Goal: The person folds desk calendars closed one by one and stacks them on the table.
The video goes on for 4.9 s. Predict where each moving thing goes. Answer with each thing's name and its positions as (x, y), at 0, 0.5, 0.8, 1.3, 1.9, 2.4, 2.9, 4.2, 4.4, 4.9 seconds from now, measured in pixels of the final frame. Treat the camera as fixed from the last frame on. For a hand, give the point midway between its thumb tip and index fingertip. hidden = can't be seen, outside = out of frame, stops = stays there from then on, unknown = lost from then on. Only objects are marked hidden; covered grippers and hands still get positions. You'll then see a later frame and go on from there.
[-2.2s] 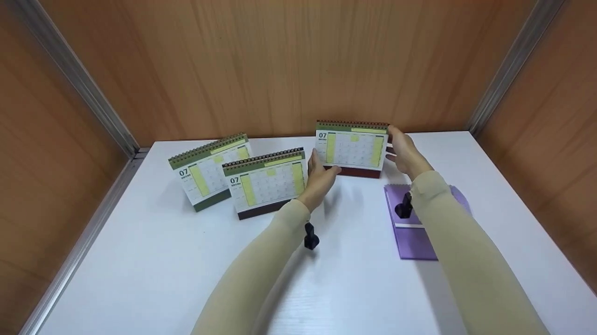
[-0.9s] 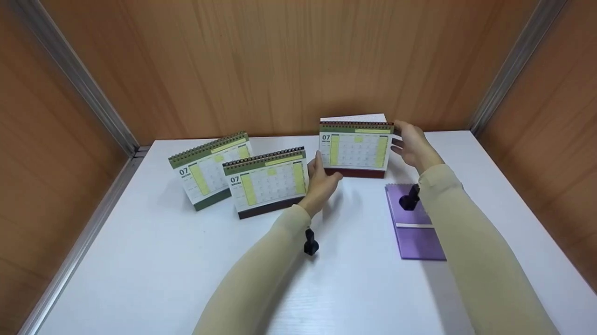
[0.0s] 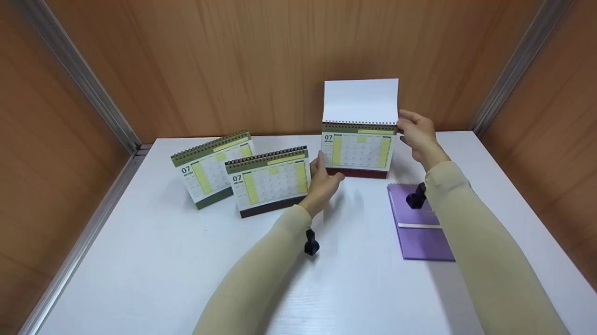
right hand: (395, 116) (395, 115) (395, 115) (396, 119) (396, 122) (395, 129) (395, 134) (389, 135) (389, 135) (398, 131)

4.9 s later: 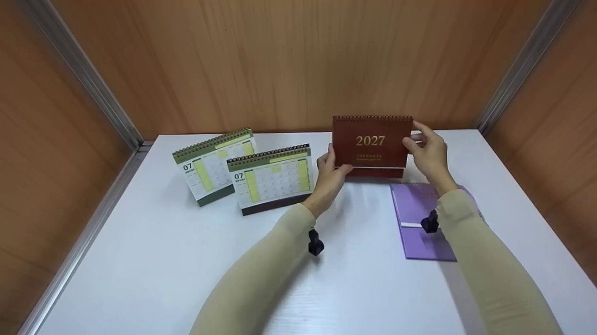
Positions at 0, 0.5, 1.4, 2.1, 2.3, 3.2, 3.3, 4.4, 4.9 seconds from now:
red desk calendar: (370, 148) (384, 153) (367, 194) (359, 205) (360, 208) (357, 218) (357, 219) (359, 223) (360, 224)
left hand: (334, 154) (342, 161) (318, 184) (312, 194) (313, 197) (315, 204) (315, 205) (314, 204) (318, 192)
right hand: (403, 130) (421, 133) (402, 171) (390, 185) (390, 188) (384, 195) (383, 197) (379, 201) (375, 190)

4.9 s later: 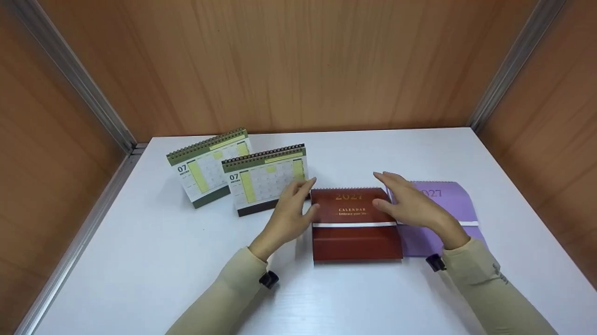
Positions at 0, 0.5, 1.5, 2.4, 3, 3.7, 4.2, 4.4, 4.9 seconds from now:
left hand: (314, 191) (328, 194) unknown
right hand: (370, 188) (355, 190) (353, 202) (352, 206) stops

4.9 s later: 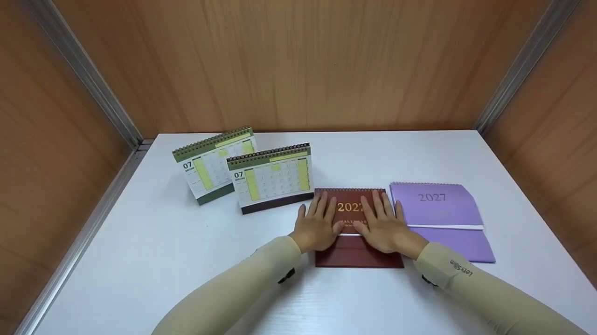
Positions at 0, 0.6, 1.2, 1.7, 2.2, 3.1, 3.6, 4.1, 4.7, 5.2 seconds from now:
red desk calendar: (356, 228) (357, 228) (357, 227) (357, 227) (356, 226) (356, 226) (357, 219) (371, 211) (408, 207) (431, 212)

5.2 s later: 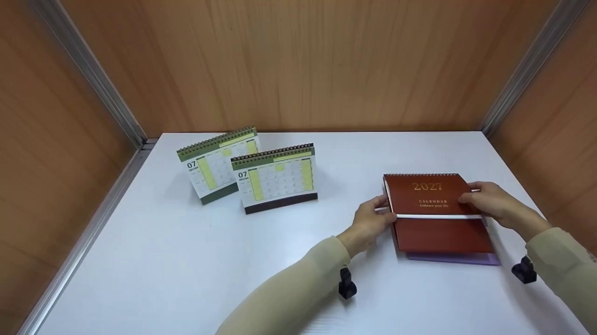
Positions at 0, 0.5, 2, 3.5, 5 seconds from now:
red desk calendar: (436, 213) (444, 219) stops
left hand: (390, 205) (402, 212) (365, 198) (218, 159) (233, 168)
right hand: (458, 194) (466, 200) (461, 183) (316, 176) unknown

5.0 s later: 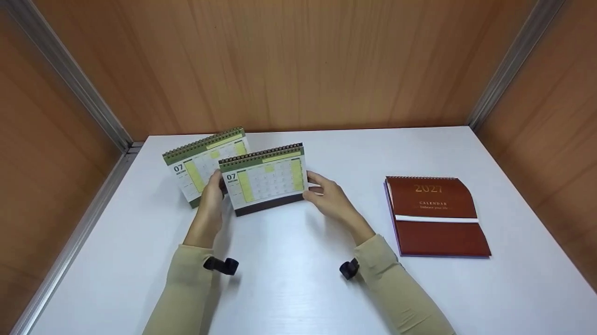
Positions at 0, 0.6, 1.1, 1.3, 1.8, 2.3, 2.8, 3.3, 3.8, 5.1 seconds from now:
dark brown desk calendar: (265, 179) (271, 181) (275, 181) stops
left hand: (221, 170) (225, 167) (229, 166) (228, 162) (224, 157) (223, 153) (222, 152) (219, 151) (217, 155) (233, 170)

